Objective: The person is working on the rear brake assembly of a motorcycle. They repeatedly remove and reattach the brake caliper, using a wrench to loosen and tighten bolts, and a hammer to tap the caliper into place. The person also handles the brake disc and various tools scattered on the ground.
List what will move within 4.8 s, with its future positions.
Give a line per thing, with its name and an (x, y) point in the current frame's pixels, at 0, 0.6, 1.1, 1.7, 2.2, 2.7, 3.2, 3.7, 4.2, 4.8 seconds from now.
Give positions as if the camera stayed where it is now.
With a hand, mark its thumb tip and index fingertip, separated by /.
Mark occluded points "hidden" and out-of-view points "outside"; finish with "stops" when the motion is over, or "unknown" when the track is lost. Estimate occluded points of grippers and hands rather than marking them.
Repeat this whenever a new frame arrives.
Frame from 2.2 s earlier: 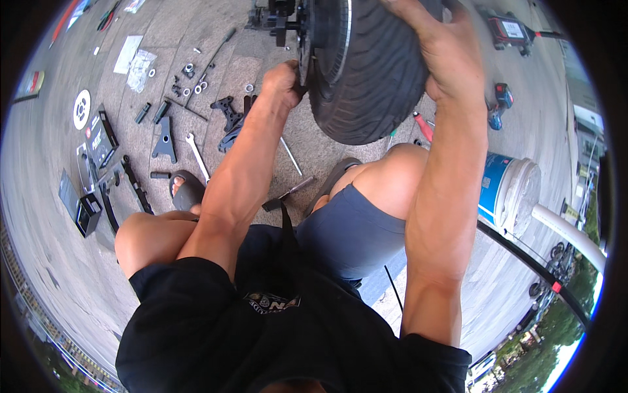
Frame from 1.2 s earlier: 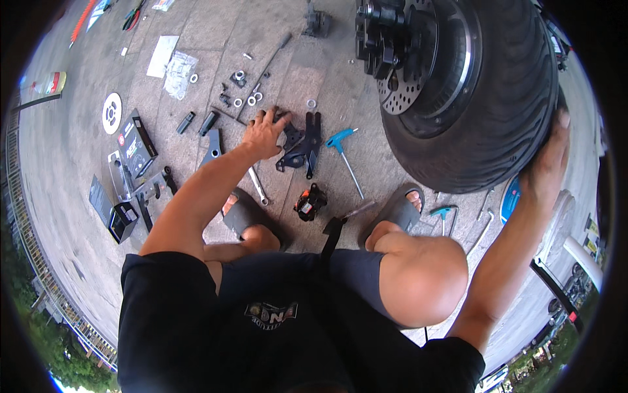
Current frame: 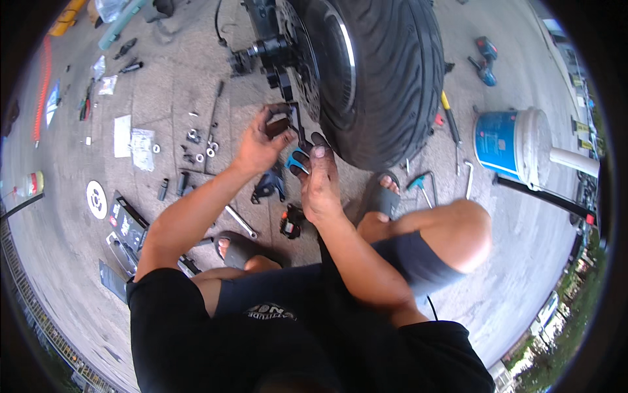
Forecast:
black caliper mounting bracket: (291, 123) (308, 110) (310, 105) (294, 102) (331, 102) (349, 107) (358, 111) (366, 109) (359, 106) (359, 107)
left hand: (294, 135)/(287, 108) (285, 130)/(275, 107) (296, 111)/(288, 95) (319, 101)/(304, 80) (308, 105)/(321, 89) (305, 99)/(323, 91) (304, 100)/(323, 94) (308, 99)/(330, 96) (299, 91)/(326, 93) (300, 92)/(325, 91)
right hand: (316, 144)/(308, 139) (291, 137)/(289, 119) (293, 137)/(311, 113) (319, 133)/(335, 124) (346, 119)/(363, 109) (357, 127)/(376, 117) (358, 132)/(376, 126) (365, 133)/(382, 127) (357, 125)/(372, 116) (360, 129)/(373, 124)

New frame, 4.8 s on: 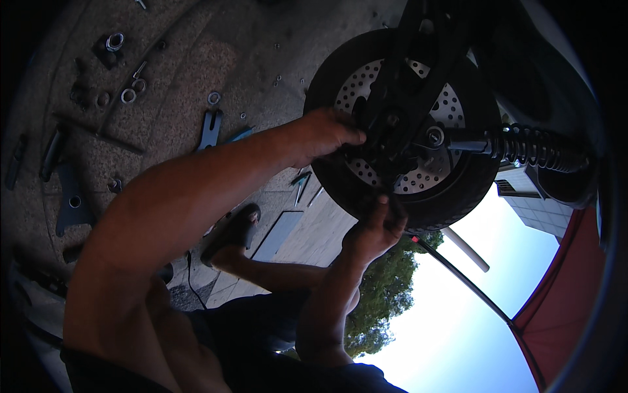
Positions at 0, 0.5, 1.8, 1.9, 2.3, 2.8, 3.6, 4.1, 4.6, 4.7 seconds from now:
black caliper mounting bracket: (376, 168) (372, 166) (384, 163) (383, 163) (385, 163) (386, 163) (382, 164) (372, 157) (378, 153) (377, 149)
left hand: (367, 137)/(363, 134) (362, 135)/(358, 131) (362, 135)/(360, 132) (363, 135)/(361, 133) (369, 135)/(363, 135) (367, 132)/(368, 136) (366, 131)/(363, 132) (352, 118)/(350, 120) stops
right hand: (383, 199)/(387, 197) (380, 198)/(386, 196) (408, 188)/(414, 185) (408, 188)/(413, 185) (409, 190)/(415, 186) (406, 190)/(411, 186) (397, 197)/(406, 192) (372, 189)/(382, 178) (384, 178)/(408, 167) (391, 174)/(405, 162)

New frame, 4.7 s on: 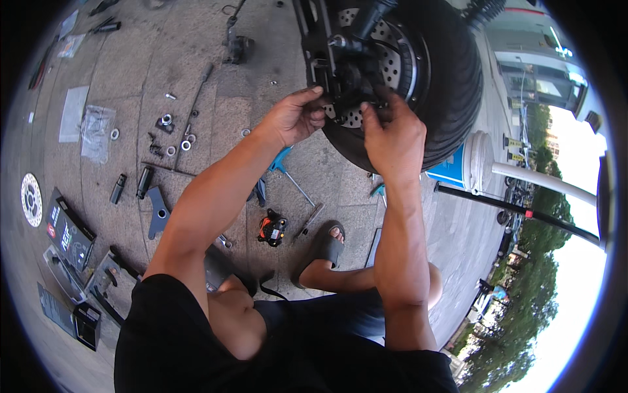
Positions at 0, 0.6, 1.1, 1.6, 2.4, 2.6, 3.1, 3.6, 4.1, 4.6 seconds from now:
black caliper mounting bracket: (353, 98) (362, 100) (361, 98) (352, 98) (308, 92) (294, 86) hidden hidden hidden hidden
left hand: (321, 88)/(325, 93) (333, 89)/(334, 94) (295, 93)/(299, 94) (302, 102)/(311, 105) (299, 65)/(321, 74) (287, 61)/(309, 67) (272, 61)/(289, 62) (264, 73)/(279, 74) (259, 76)/(275, 76) (265, 73)/(280, 74)
right hand: (368, 107)/(380, 91) (387, 101)/(389, 92) (383, 99)/(385, 92) (376, 97)/(377, 91) (326, 169)/(337, 132) (340, 231)/(336, 215) (395, 122)/(398, 124) (389, 118)/(391, 115) (393, 113)/(391, 109) (383, 114)/(386, 107)

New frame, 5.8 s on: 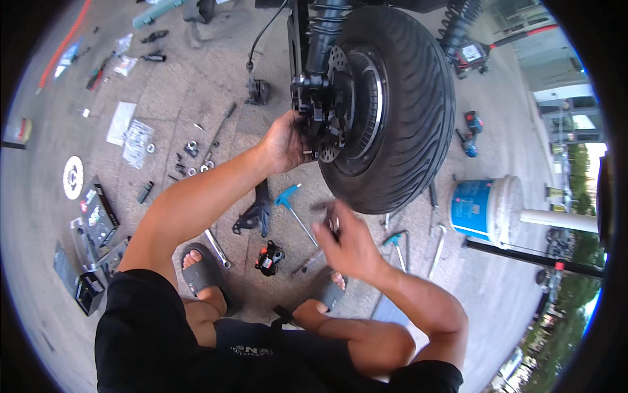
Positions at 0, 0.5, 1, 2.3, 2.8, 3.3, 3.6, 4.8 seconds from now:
black caliper mounting bracket: (312, 138) (343, 142) (344, 144) (337, 138) (340, 135) (333, 137) (334, 138) (338, 141)
dark forked metal bracket: (258, 209) (258, 209) (258, 209) (258, 209) (258, 209) (254, 193) (243, 190) (243, 190)
small metal spacer ring: (334, 224) (373, 162) (375, 160) (373, 155) (375, 154) (365, 154) (365, 154) (372, 160)
left hand: (302, 111)/(328, 118) (323, 116)/(340, 126) (323, 123)/(338, 130) (191, 150)/(190, 136) (227, 177)/(224, 167) (246, 224)/(248, 209) (248, 230)/(248, 214) (309, 106)/(304, 95)
right hand: (322, 230)/(325, 215) (356, 142)/(374, 149) (356, 146)/(366, 149) (352, 139)/(365, 141) (354, 139)/(368, 139) (346, 138)/(357, 140) (346, 140)/(355, 143) (354, 145)/(364, 145)

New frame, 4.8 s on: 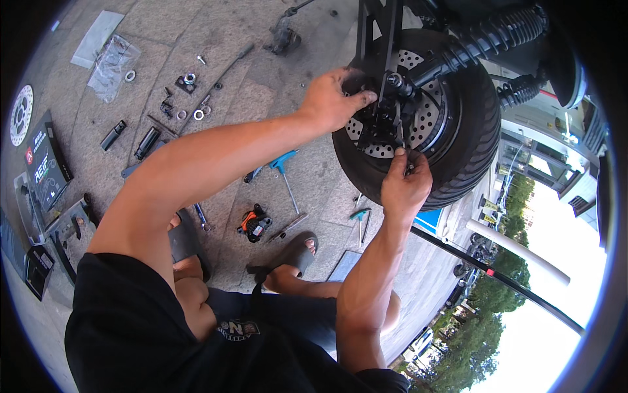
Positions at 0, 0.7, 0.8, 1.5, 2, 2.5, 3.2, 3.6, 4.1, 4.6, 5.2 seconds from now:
small black metal plate: (355, 85) (358, 93) (358, 92) (361, 88) (361, 87) (362, 92) (368, 89) (364, 85) (359, 87) (346, 93) (348, 97)
left hand: (373, 97)/(362, 78) (356, 110)/(365, 77) (354, 110)/(367, 75) (360, 104)/(366, 76) (360, 107)/(366, 78) (360, 106)/(373, 79) (378, 122)/(368, 77) (379, 114)/(353, 80) (384, 110)/(365, 88) (340, 93)/(343, 84) (354, 97)/(350, 90)

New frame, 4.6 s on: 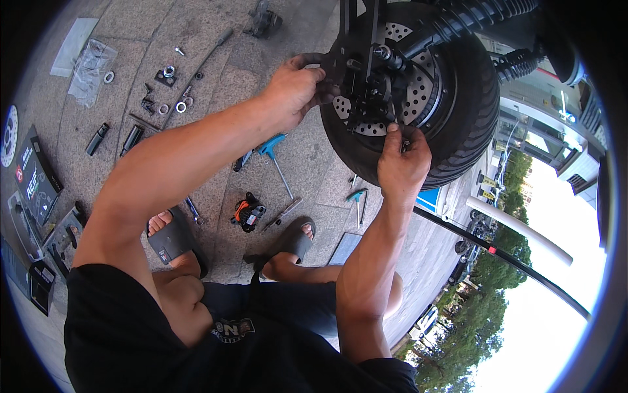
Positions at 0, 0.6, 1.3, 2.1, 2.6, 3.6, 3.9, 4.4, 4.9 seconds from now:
black caliper mounting bracket: (373, 115) (373, 116) (372, 115) (372, 115) (372, 115) (363, 132) (266, 170) (257, 167) (242, 161)
small black metal plate: (332, 71) (334, 75) (337, 62) (347, 68) (346, 68) (344, 68) (341, 65) (347, 69) (341, 77)
small metal spacer ring: (405, 144) (405, 145) (405, 144) (407, 144) (406, 145) (399, 159) hidden hidden hidden
left hand: (325, 71)/(328, 62) (340, 74)/(336, 67) (340, 66)/(335, 58) (351, 87)/(338, 52) (352, 86)/(347, 47) (347, 78)/(346, 53) (347, 77)/(346, 55) (356, 78)/(347, 59) (353, 85)/(341, 68)
right hand: (394, 127)/(396, 130) (394, 128)/(395, 131) (395, 125)/(396, 130) (394, 127)/(396, 130) (395, 128)/(396, 130) (387, 143)/(389, 146) (286, 173)/(288, 176) (282, 207)/(285, 187) (485, 117)/(469, 106)

